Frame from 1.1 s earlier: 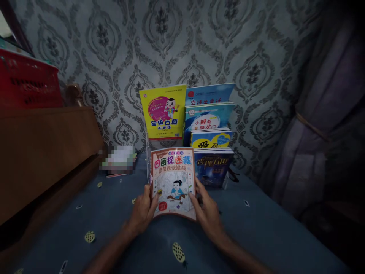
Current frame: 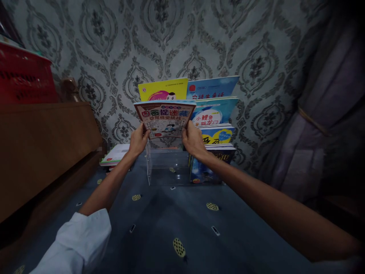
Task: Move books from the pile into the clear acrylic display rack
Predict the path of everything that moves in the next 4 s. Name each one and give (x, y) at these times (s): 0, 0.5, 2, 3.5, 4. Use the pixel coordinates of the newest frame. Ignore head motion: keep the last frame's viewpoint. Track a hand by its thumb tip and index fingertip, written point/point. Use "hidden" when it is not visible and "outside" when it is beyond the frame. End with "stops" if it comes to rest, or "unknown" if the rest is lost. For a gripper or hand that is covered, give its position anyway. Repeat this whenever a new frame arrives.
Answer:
left hand: (149, 130)/(150, 125) (149, 134)/(150, 127) (145, 123)/(147, 126) (150, 127)/(147, 127) (150, 131)/(148, 128)
right hand: (184, 129)/(180, 128) (181, 130)/(178, 127) (177, 145)/(173, 133) (180, 156)/(174, 146) (176, 175)/(169, 164)

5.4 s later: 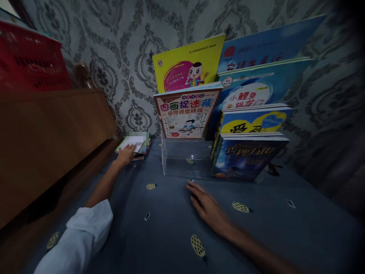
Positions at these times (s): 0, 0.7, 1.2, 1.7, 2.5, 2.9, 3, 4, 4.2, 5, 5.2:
thin white instruction booklet: (133, 143) (138, 186) (140, 198) (179, 241) (192, 251) (193, 250) (192, 250) (192, 248) (192, 253) (192, 248) (190, 247)
left hand: (135, 153)/(137, 146) (141, 208)/(143, 204) (140, 188)/(139, 177) (179, 219)/(172, 198) (189, 225)/(189, 207) (201, 225)/(200, 207) (195, 223)/(194, 205) (206, 252)/(223, 243) outside (174, 228)/(176, 206) (169, 237)/(176, 216)
right hand: (191, 197)/(184, 186) (191, 197)/(182, 191) (190, 201)/(183, 194) (187, 215)/(173, 206) (212, 214)/(198, 209) (212, 214)/(198, 208) (213, 214)/(199, 208) (214, 213)/(200, 205) (213, 214)/(200, 207) (204, 233)/(197, 209) (204, 237)/(196, 207)

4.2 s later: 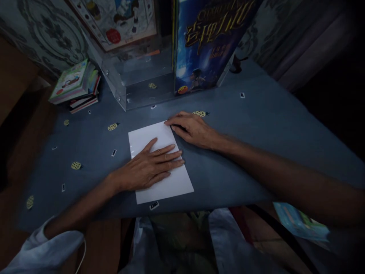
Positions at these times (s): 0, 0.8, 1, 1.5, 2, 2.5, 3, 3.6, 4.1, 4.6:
thin white instruction booklet: (159, 161) (159, 158) (158, 158) (157, 158) (158, 159) (152, 153) (140, 128) (143, 123) stops
left hand: (169, 173)/(185, 163) (139, 151)/(139, 134) (136, 158)/(139, 141) (128, 207)/(142, 194) (184, 213)/(193, 195) (187, 207)/(191, 190) (132, 161)/(130, 150) (123, 131)/(121, 124) (151, 115)/(154, 109) (131, 121)/(134, 113)
right hand: (173, 126)/(162, 125) (165, 144)/(160, 128) (164, 147)/(159, 127) (165, 147)/(158, 128) (165, 146)/(159, 129) (166, 142)/(164, 130) (165, 144)/(161, 142) (163, 134)/(157, 135) stops

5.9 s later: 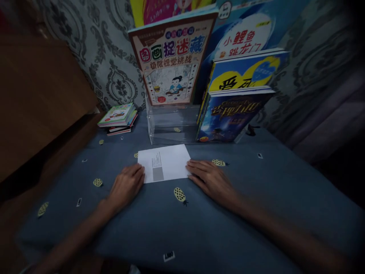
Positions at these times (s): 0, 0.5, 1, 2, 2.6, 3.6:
thin white instruction booklet: (164, 163) (166, 162) (168, 160) (190, 167) (192, 176) (174, 182)
left hand: (144, 174)/(146, 169) (164, 180)/(169, 173) (165, 175)/(176, 169) (164, 154)/(160, 149) (180, 169)/(181, 160) (153, 181)/(152, 174)
right hand: (189, 174)/(183, 168) (189, 177)/(183, 173) (192, 178)/(183, 177) (209, 165)/(195, 155) (210, 168)/(194, 156) (187, 175)/(185, 170)

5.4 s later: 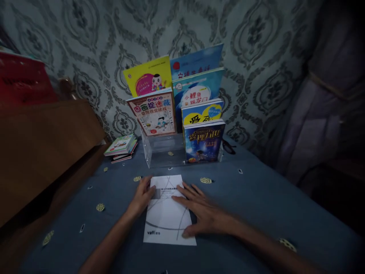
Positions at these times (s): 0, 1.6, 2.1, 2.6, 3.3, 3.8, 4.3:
thin white instruction booklet: (168, 208) (146, 96) (151, 108) (153, 117) (153, 117) (153, 116) (156, 123)
left hand: (156, 188)/(153, 178) (127, 106)/(131, 106) unknown
right hand: (182, 240)/(172, 197) (170, 104)/(169, 109) (168, 111)/(166, 116) (167, 116)/(169, 116) (169, 116)/(170, 112) (169, 118)/(169, 111) (171, 121)/(170, 111)

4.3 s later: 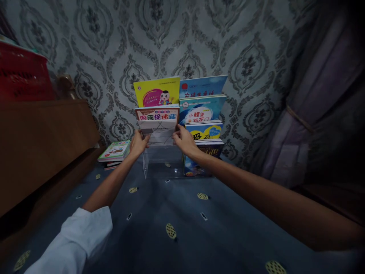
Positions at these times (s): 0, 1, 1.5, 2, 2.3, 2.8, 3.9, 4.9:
green-bordered picture puzzle book: (115, 151) (115, 151) (117, 151) (117, 153) (117, 155) (116, 162) (146, 264) outside
left hand: (148, 135)/(143, 132) (126, 160)/(119, 151) (121, 162)/(121, 152) (118, 159)/(121, 155) (116, 165)/(120, 156) (112, 178)/(119, 168) outside/(174, 260) outside
right hand: (174, 134)/(174, 124) (172, 195)/(168, 186) (173, 196)/(169, 190) (173, 197)/(168, 192) (173, 197)/(168, 194) (173, 198)/(167, 197) (155, 239)/(146, 231) (163, 217)/(167, 201)

